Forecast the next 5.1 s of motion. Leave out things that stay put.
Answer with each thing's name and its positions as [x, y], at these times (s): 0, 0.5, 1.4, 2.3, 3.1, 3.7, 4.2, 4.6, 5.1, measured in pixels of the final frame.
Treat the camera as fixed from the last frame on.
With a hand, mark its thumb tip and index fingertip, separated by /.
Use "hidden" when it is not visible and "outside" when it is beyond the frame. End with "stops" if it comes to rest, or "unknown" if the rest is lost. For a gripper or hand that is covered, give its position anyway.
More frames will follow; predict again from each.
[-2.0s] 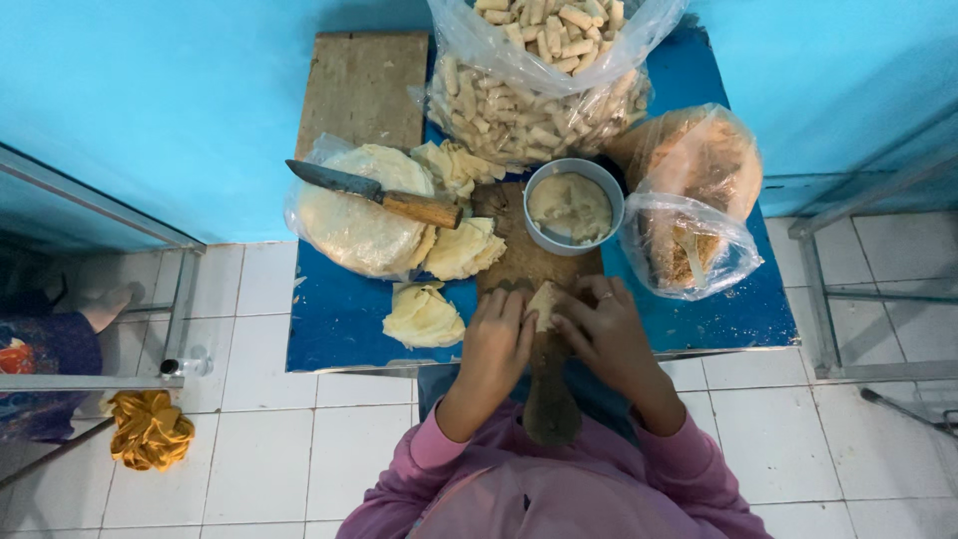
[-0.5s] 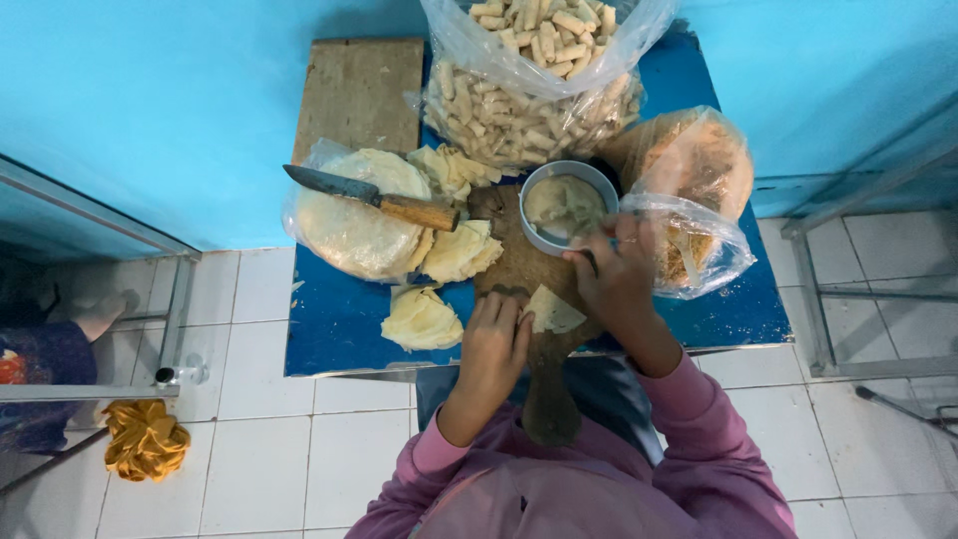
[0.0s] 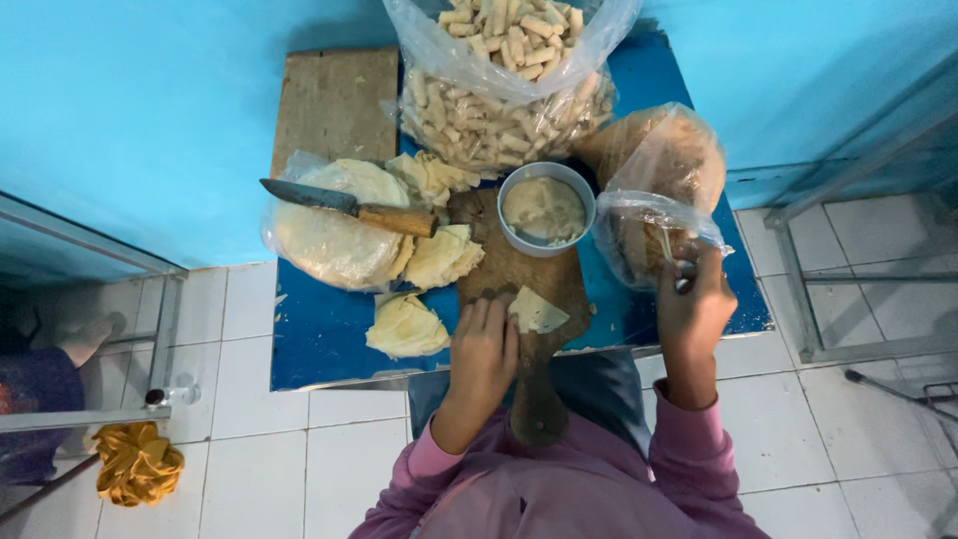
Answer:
white plastic spoon: [665, 246] [680, 246] [698, 259] [559, 303] [673, 242] [666, 246] stops
left hand: [510, 320]/[512, 297] [514, 321]/[507, 296] [509, 321]/[506, 293] [515, 314]/[513, 291] [521, 309]/[529, 288] [528, 319]/[532, 305] [525, 320]/[525, 312] stops
right hand: [666, 262]/[690, 245] [682, 241]/[693, 228] [743, 267]/[763, 274] [608, 309]/[623, 301] [638, 274]/[670, 253] [555, 313]/[582, 269] [537, 328]/[558, 285] [540, 324]/[535, 292] [540, 314]/[538, 271]

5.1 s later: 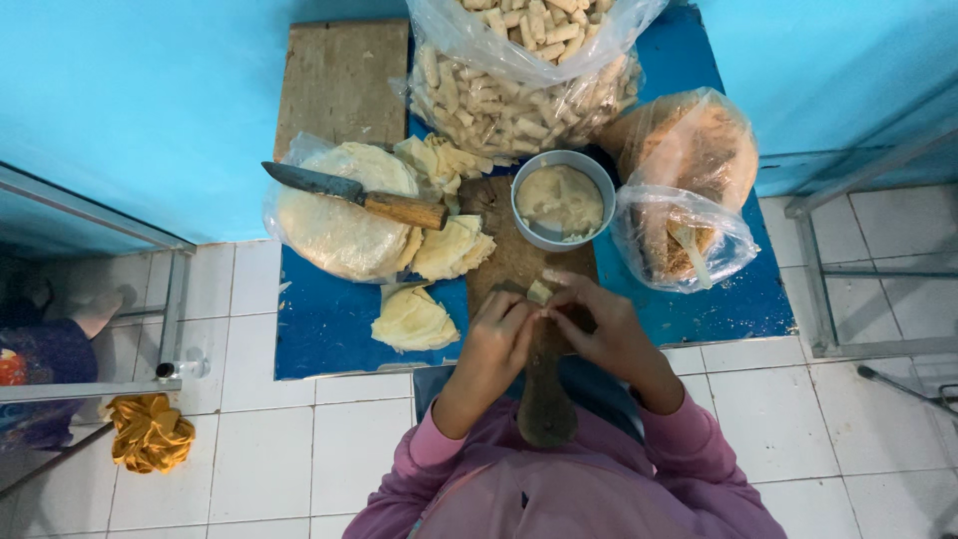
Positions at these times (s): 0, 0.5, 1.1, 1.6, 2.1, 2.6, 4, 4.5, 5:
pale pastry wrapper: [540, 296] [538, 299] [537, 296] [536, 294] [536, 277] [595, 100] hidden hidden hidden
pale pastry wrapper: hidden hidden hidden hidden hidden [432, 321] [539, 315] [527, 314] [523, 311]
left hand: [531, 321]/[534, 311] [534, 319]/[534, 313] [529, 308]/[531, 299] [527, 303]/[528, 294] [482, 313]/[482, 299] [415, 297]/[406, 291] [505, 339]/[522, 317] [506, 337]/[512, 317] [507, 336]/[513, 319]
right hand: [552, 316]/[551, 272] [555, 321]/[546, 289] [552, 297]/[538, 257] [557, 299]/[538, 264] [545, 289]/[531, 249] [633, 170]/[703, 67] [571, 253]/[578, 239] [533, 313]/[529, 284] [531, 329]/[527, 291]

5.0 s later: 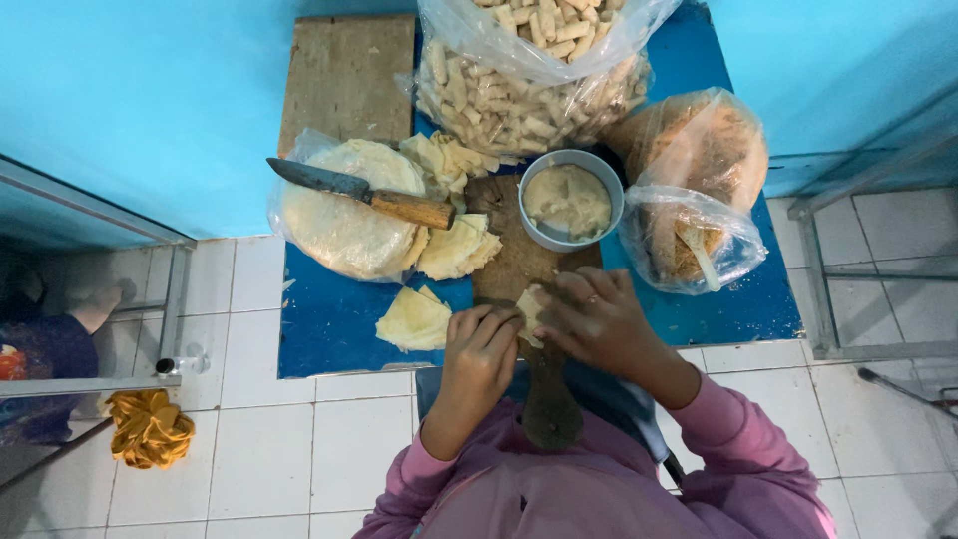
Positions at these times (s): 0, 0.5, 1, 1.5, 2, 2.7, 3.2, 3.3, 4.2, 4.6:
white plastic spoon: [700, 255] [700, 255] [700, 255] [700, 255] [700, 255] [700, 254] [715, 251] [714, 251] [573, 305] [558, 303]
pale pastry wrapper: [531, 313] [531, 313] [531, 312] [529, 314] [541, 321] [543, 321] [580, 303] [572, 302] [541, 310] [542, 312]
left hand: [514, 338]/[520, 320] [515, 339]/[519, 321] [513, 340]/[520, 324] [514, 338]/[521, 322] [513, 340]/[520, 324] [516, 338]/[515, 313] [562, 315]/[573, 298] [551, 311]/[559, 295] [512, 315]/[513, 293] [514, 314]/[515, 297]
right hand: [539, 331]/[536, 292] [539, 334]/[536, 290] [536, 343]/[532, 290] [534, 346]/[523, 295] [578, 252]/[578, 236] [701, 273]/[730, 257] [731, 253]/[744, 241] [728, 256]/[743, 244] [620, 312]/[633, 301] [600, 320]/[625, 305]

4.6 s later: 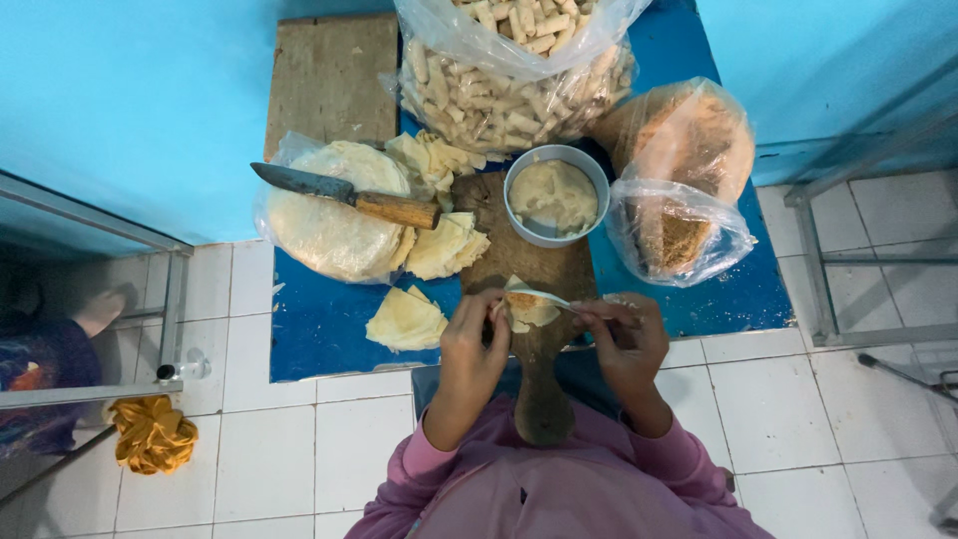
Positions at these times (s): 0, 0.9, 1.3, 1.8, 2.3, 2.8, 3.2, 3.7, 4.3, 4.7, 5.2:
white plastic spoon: [546, 298] [602, 213] [576, 210] stops
pale pastry wrapper: [528, 307] [526, 304] [527, 305] [522, 299] [516, 295] [511, 289] [512, 292] [512, 305] [511, 294] [507, 284] [511, 275]
left hand: [501, 311]/[501, 293] [502, 310]/[498, 286] [504, 307]/[508, 295] [513, 317]/[513, 305] [510, 324]/[512, 308] [507, 321]/[507, 307] [505, 313]/[505, 303] [508, 323]/[508, 307] [502, 298]/[506, 290] [499, 297]/[501, 287] [499, 282]/[495, 253]
right hand: [588, 314]/[612, 298] [647, 232]/[669, 225] [557, 311]/[574, 282] [536, 311]/[557, 264] [530, 340]/[530, 285] [526, 321]/[520, 273] [523, 310]/[517, 266] [527, 316]/[515, 283] [525, 296]/[511, 263] [520, 293]/[507, 262] [518, 283]/[508, 244]

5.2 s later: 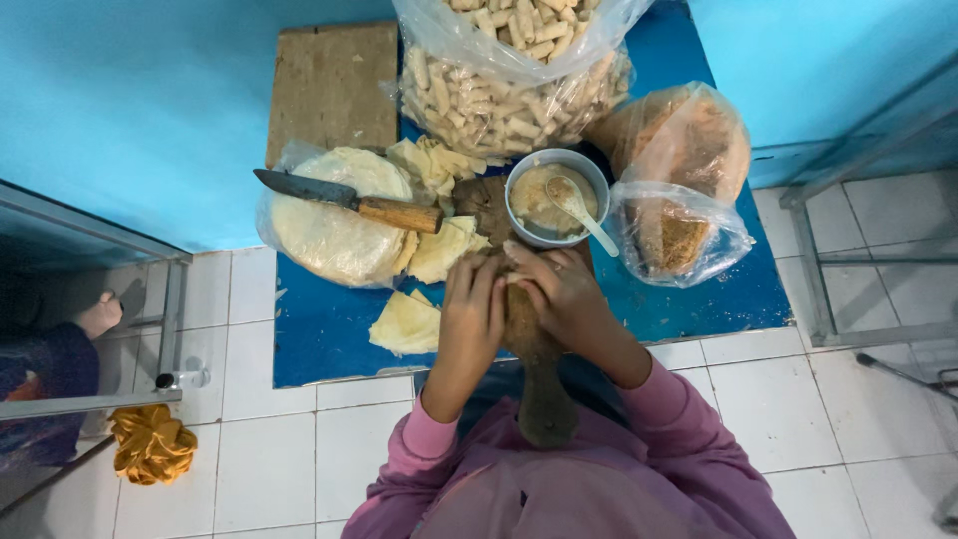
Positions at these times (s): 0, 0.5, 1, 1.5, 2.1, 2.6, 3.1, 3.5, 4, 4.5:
white plastic spoon: [578, 211] [578, 211] [567, 205] [574, 213] [661, 256] [687, 245] stops
pale pastry wrapper: hidden hidden [423, 323] [419, 324] [505, 286] [542, 312] [526, 307] [527, 307] [529, 307] [532, 300]
left hand: [503, 284]/[499, 256] [463, 331]/[448, 302] [424, 338]/[410, 321] [414, 332]/[409, 325] [504, 305]/[498, 298] [532, 328]/[508, 305] [519, 315]/[510, 312] stops
right hand: [521, 286]/[511, 247] [555, 343]/[518, 282] [552, 262]/[551, 246] [573, 243]/[595, 198] [701, 279]/[731, 249] [658, 282]/[686, 255] [538, 324]/[534, 289] [544, 319]/[540, 291] [544, 312]/[539, 287] [537, 336]/[541, 309]

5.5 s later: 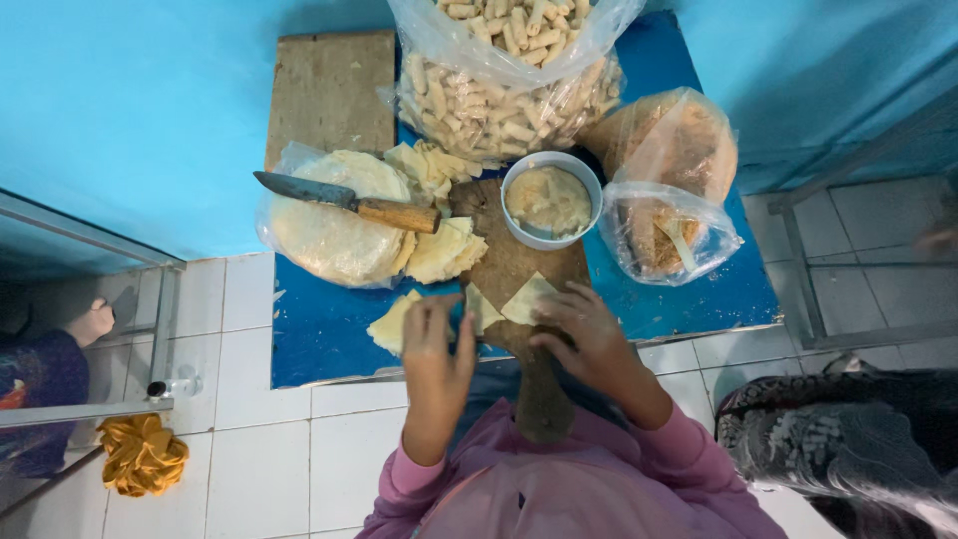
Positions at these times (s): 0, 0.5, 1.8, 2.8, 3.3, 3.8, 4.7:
white plastic spoon: [678, 240] [683, 241] [590, 300] [668, 238] [656, 242] stops
pale pastry wrapper: [531, 301] [544, 303] [542, 305] [551, 303] [546, 299] [537, 293] [537, 288]
thin pale pastry wrapper: [481, 308] hidden [459, 308] stops
left hand: [466, 317]/[454, 299] [521, 314]/[507, 292] [515, 311]/[513, 301] [528, 311]/[529, 296] [536, 321]/[540, 302] stops
right hand: [540, 332]/[546, 314] [684, 253]/[715, 228] [644, 301]/[665, 281] [660, 270]/[677, 253] [570, 311]/[596, 264] [547, 316]/[568, 276] [550, 316]/[551, 280]

